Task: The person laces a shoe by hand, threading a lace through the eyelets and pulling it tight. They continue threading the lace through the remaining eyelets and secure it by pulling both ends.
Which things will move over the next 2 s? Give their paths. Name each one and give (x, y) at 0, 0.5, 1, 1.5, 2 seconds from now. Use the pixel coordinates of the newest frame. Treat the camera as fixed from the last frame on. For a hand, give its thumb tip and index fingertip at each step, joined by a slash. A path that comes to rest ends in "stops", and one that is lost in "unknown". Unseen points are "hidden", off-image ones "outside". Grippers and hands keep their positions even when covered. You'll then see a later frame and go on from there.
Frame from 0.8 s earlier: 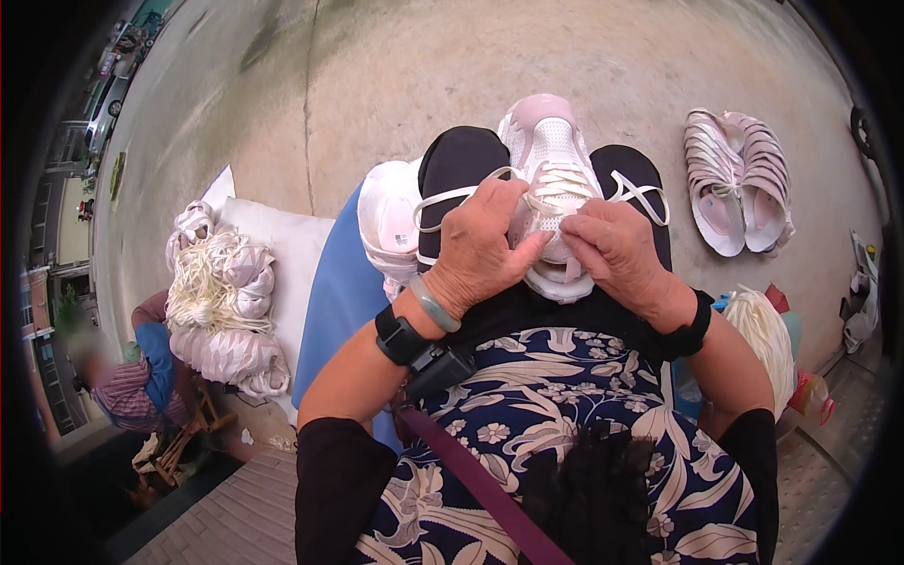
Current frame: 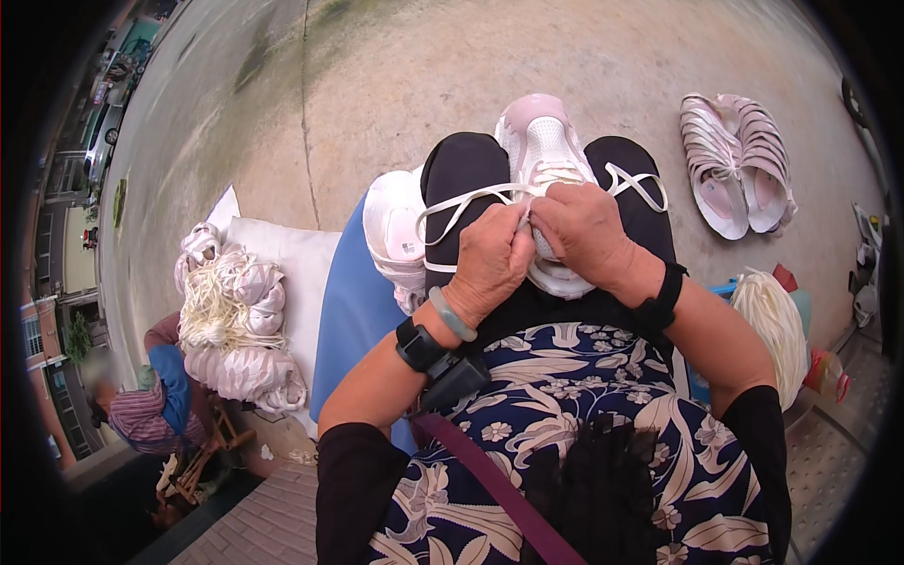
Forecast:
white and pink sneaker: (547, 181) (554, 197) stops
flat white shoelace: (544, 182) (562, 204) (557, 202) (557, 203) (570, 200)
left hand: (524, 227)/(530, 207) (528, 229)/(528, 209) (489, 192)/(490, 176) (511, 163)/(517, 205) (541, 181)/(533, 189)
right hand: (543, 221)/(543, 215) (714, 266)/(716, 269) (663, 259)/(663, 237) (657, 270)/(658, 263) (640, 237)/(639, 225)

